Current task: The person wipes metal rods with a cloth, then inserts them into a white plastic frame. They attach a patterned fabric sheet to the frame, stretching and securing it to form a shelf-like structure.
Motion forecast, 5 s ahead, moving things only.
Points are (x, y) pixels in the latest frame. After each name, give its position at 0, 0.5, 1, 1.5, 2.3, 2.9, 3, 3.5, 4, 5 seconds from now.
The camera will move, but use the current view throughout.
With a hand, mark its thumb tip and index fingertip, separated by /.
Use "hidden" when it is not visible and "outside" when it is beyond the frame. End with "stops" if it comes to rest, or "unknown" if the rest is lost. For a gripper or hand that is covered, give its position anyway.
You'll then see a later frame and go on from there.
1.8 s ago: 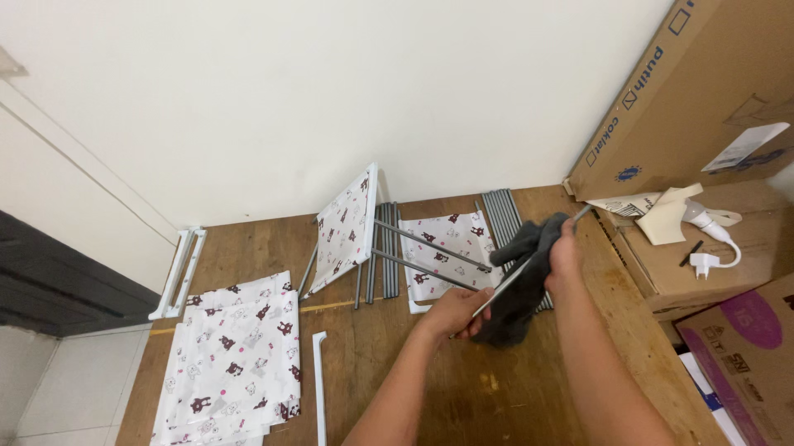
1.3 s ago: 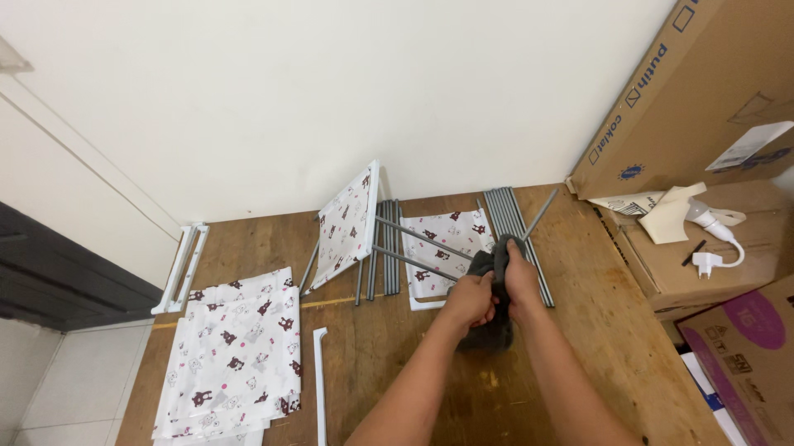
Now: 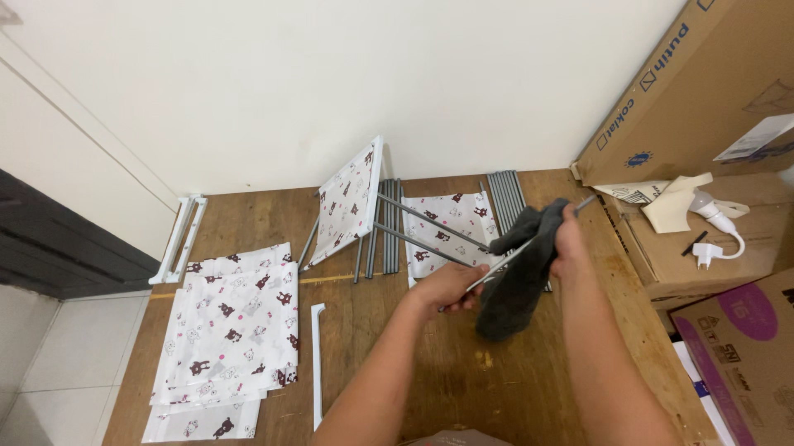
dark gray cloth: (521, 270) (503, 256) (517, 276) (496, 277) (492, 281) (492, 284) (483, 282) (521, 271) (488, 272) (518, 258)
gray metal rod: (517, 253) (528, 224) (529, 250) (509, 250) (527, 238) (535, 243) (530, 241) (532, 251) (519, 214) (536, 234)
left hand: (487, 266)/(475, 294) (497, 247)/(495, 275) (485, 272)/(470, 300) (484, 276)/(481, 301) (490, 264)/(485, 291) (480, 269)/(477, 290) (480, 266)/(472, 287) (469, 281)/(467, 300) (495, 255)/(498, 281) (488, 279)/(478, 314)
right hand: (569, 203)/(540, 211) (533, 210)/(507, 227) (569, 214)/(541, 220) (532, 222)/(512, 233) (528, 230)/(506, 245) (530, 237)/(511, 247) (515, 241)/(497, 254) (580, 213)/(555, 216) (512, 218)/(498, 239) (568, 190)/(539, 199)

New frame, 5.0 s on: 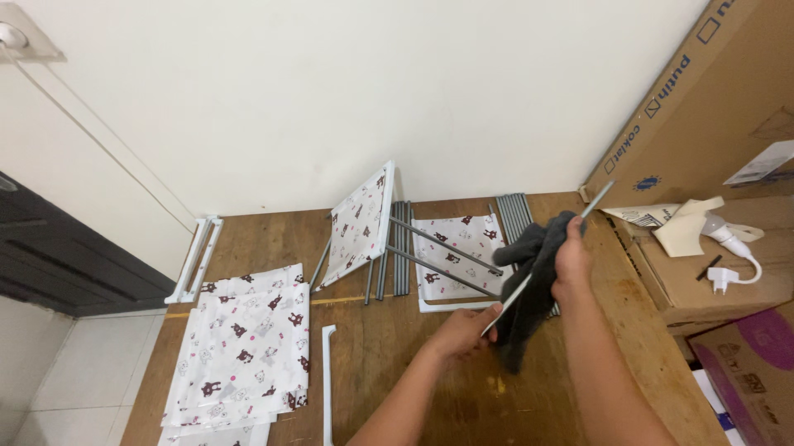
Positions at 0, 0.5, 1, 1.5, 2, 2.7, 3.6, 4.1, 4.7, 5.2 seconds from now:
dark gray cloth: (528, 285) (485, 321) (473, 362) (489, 345) stops
gray metal rod: (546, 260) (527, 250) (514, 235) (529, 248) (526, 257) (646, 250) (494, 164) (486, 158) (429, 206) (426, 212)
white plastic frame with patterned fabric and rods: (361, 225) (361, 225) (361, 225) (361, 225) (358, 221) (351, 210) (372, 233) (373, 225) (336, 221) (335, 224)
left hand: (498, 305)/(488, 340) (484, 285)/(480, 315) (465, 274)/(463, 295) (476, 266)/(456, 277) (395, 207)/(372, 188) (341, 167)/(333, 156) (363, 171)/(370, 164) (364, 166)/(372, 160) (363, 179)/(357, 172) (371, 191)/(366, 191)
right hand: (577, 217)/(547, 225) (501, 273)/(490, 291) (484, 314)/(498, 311) (490, 267)/(482, 275) (488, 276)/(481, 282) (589, 228)/(584, 232) (406, 163)/(407, 169) (392, 161)/(393, 164) (448, 292)/(451, 290) (473, 326)/(484, 320)

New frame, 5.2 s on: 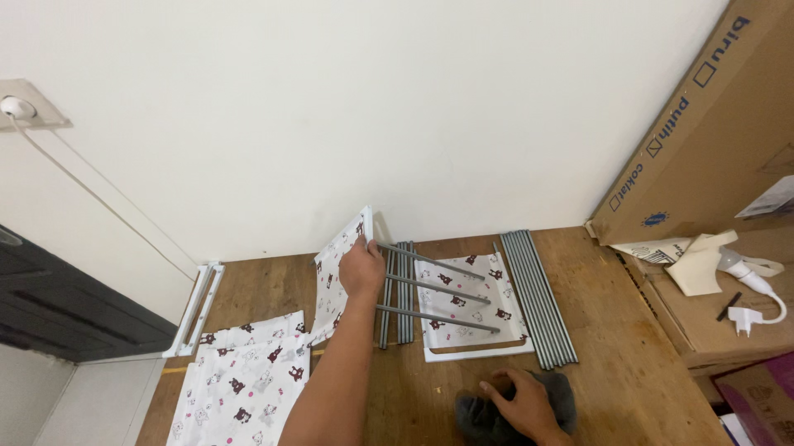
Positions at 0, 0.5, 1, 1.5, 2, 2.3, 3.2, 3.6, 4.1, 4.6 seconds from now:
dark gray cloth: (502, 415) (502, 415) (502, 415) (502, 415) (502, 415) (524, 427) (508, 380) (522, 360) (513, 334) (510, 348)
gray metal rod: (431, 260) (446, 269) (437, 266) stops
gray metal rod: (552, 294) (552, 294) (556, 291) (557, 294) (549, 261) (500, 288) (510, 280) (495, 278) (528, 311) (530, 319)
left hand: (373, 244)/(368, 243) (405, 248)/(396, 235) (534, 349)/(532, 339) (532, 342)/(528, 331) (537, 332)/(531, 330) (485, 349)/(480, 346) (488, 344)/(495, 355) (470, 342)/(476, 364) (496, 363)/(501, 396) (491, 367)/(491, 400)
right hand: (484, 384)/(496, 376) (515, 363)/(521, 361) (567, 354)/(580, 347) (567, 355)/(574, 352) (527, 360)/(530, 343) (549, 404)/(580, 396) (528, 333)/(510, 333) (552, 318)/(573, 310) (575, 279)/(535, 272) (554, 288)/(532, 289)

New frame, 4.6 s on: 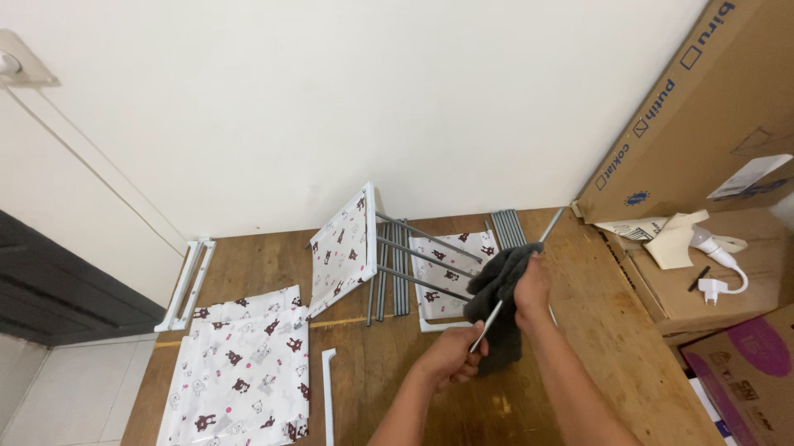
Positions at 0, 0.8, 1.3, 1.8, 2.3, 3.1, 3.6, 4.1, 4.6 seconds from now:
dark gray cloth: (500, 300) (515, 300) (487, 296) (498, 309) (505, 305) (518, 295) (485, 298) (513, 301) (481, 304)
gray metal rod: (516, 280) (510, 304) (511, 269) (511, 287) (513, 294) (522, 290) (505, 266) (514, 304) (508, 270)
left hand: (480, 322)/(480, 350) (473, 334)/(464, 363) (493, 309)/(496, 333) (493, 320)/(495, 349) (493, 325)/(490, 354) (488, 322)/(477, 351) (487, 307)/(486, 332) (485, 337)/(474, 367) (489, 311)/(487, 337)
right hand: (538, 252)/(518, 255) (566, 244)/(542, 246) (508, 269)/(494, 288) (515, 253)/(514, 275) (522, 253)/(508, 271) (559, 234)/(537, 246) (498, 272)/(490, 296) (553, 238)/(538, 253) (500, 277)/(492, 299)

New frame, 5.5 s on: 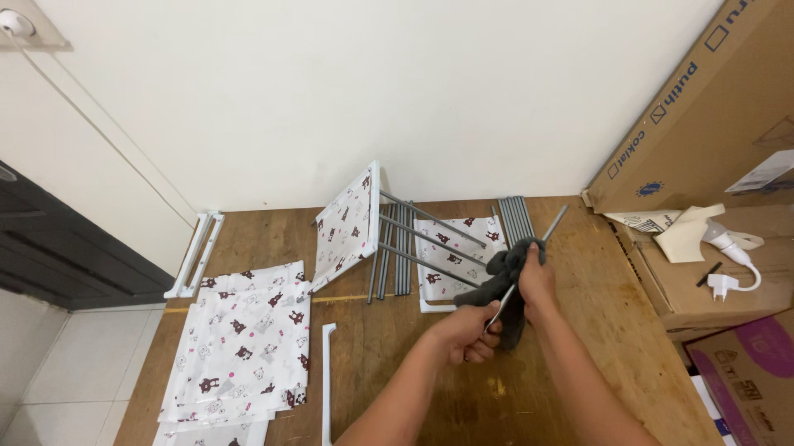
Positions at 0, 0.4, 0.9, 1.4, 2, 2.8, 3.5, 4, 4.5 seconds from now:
dark gray cloth: (506, 285) (493, 291) (515, 268) (489, 279) (503, 280) (501, 280) (475, 319) (466, 348) (464, 341)
gray metal rod: (522, 273) (511, 254) (520, 276) (512, 254) (512, 275) (511, 285) (488, 287) (465, 273) (472, 250)
left hand: (499, 302)/(488, 328) (495, 294)/(498, 320) (507, 299)/(509, 321) (501, 288)/(504, 308) (499, 289)/(501, 312) (502, 296)/(502, 320) (462, 258)/(471, 266) (461, 244)/(459, 248) (472, 257)/(482, 259)
right hand: (534, 243)/(516, 262) (511, 245)/(499, 266) (536, 221)/(531, 238) (513, 234)/(505, 254) (519, 246)/(505, 266) (524, 248)/(505, 265) (490, 273)/(471, 287) (475, 292)/(465, 310) (476, 287)/(464, 299)

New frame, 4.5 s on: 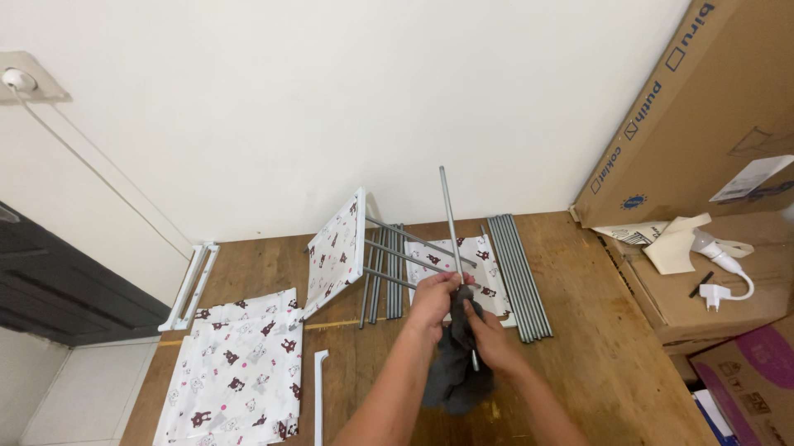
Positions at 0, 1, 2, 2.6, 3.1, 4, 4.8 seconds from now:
dark gray cloth: (458, 359) (506, 307) (500, 301) (482, 310) (515, 304) (505, 311) (464, 337)
gray metal rod: (459, 268) (494, 313) (504, 312) (499, 308) (508, 327) (523, 282) (503, 272)
left hand: (458, 274)/(468, 276) (485, 320)/(488, 340) (500, 313)/(502, 337) (494, 305)/(500, 327) (503, 325)/(505, 348) (484, 313)/(480, 340) (455, 288)/(453, 285)
right hand: (465, 304)/(456, 317) (548, 250)/(519, 258) (527, 246)/(506, 261) (501, 273)/(494, 298) (541, 250)/(525, 262) (529, 256)/(516, 269) (489, 294)/(476, 297)

